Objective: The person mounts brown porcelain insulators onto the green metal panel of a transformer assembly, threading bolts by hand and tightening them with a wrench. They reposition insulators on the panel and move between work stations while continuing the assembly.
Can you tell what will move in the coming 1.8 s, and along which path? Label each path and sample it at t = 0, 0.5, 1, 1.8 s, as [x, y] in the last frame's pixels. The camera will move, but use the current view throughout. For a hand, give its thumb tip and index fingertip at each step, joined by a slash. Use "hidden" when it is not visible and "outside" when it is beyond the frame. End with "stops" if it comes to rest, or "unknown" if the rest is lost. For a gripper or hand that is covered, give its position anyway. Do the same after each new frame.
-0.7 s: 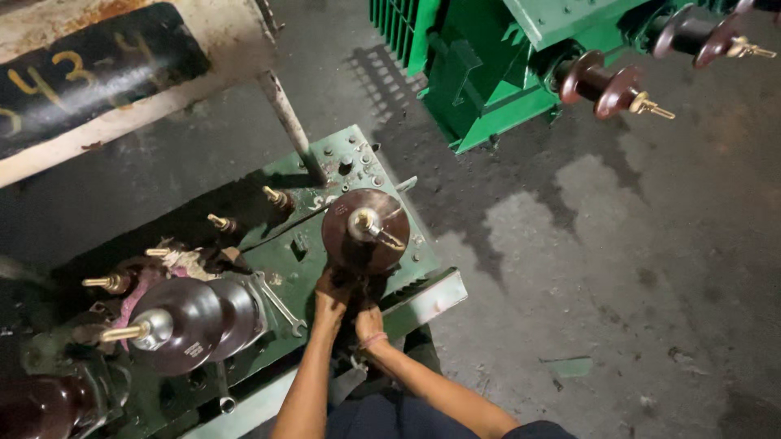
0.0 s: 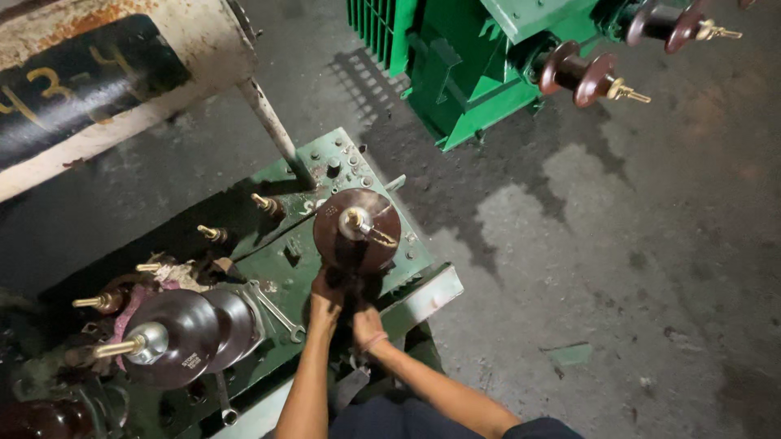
brown porcelain insulator with brass terminal: [356, 234] [360, 234] [373, 222] [376, 216]
left hand: [350, 272]/[344, 258] [351, 269]/[347, 259] [362, 260]/[351, 246] [362, 262]/[347, 245]
right hand: [356, 296]/[351, 297] [345, 291]/[343, 284] [354, 280]/[354, 281] [375, 272]/[374, 280]

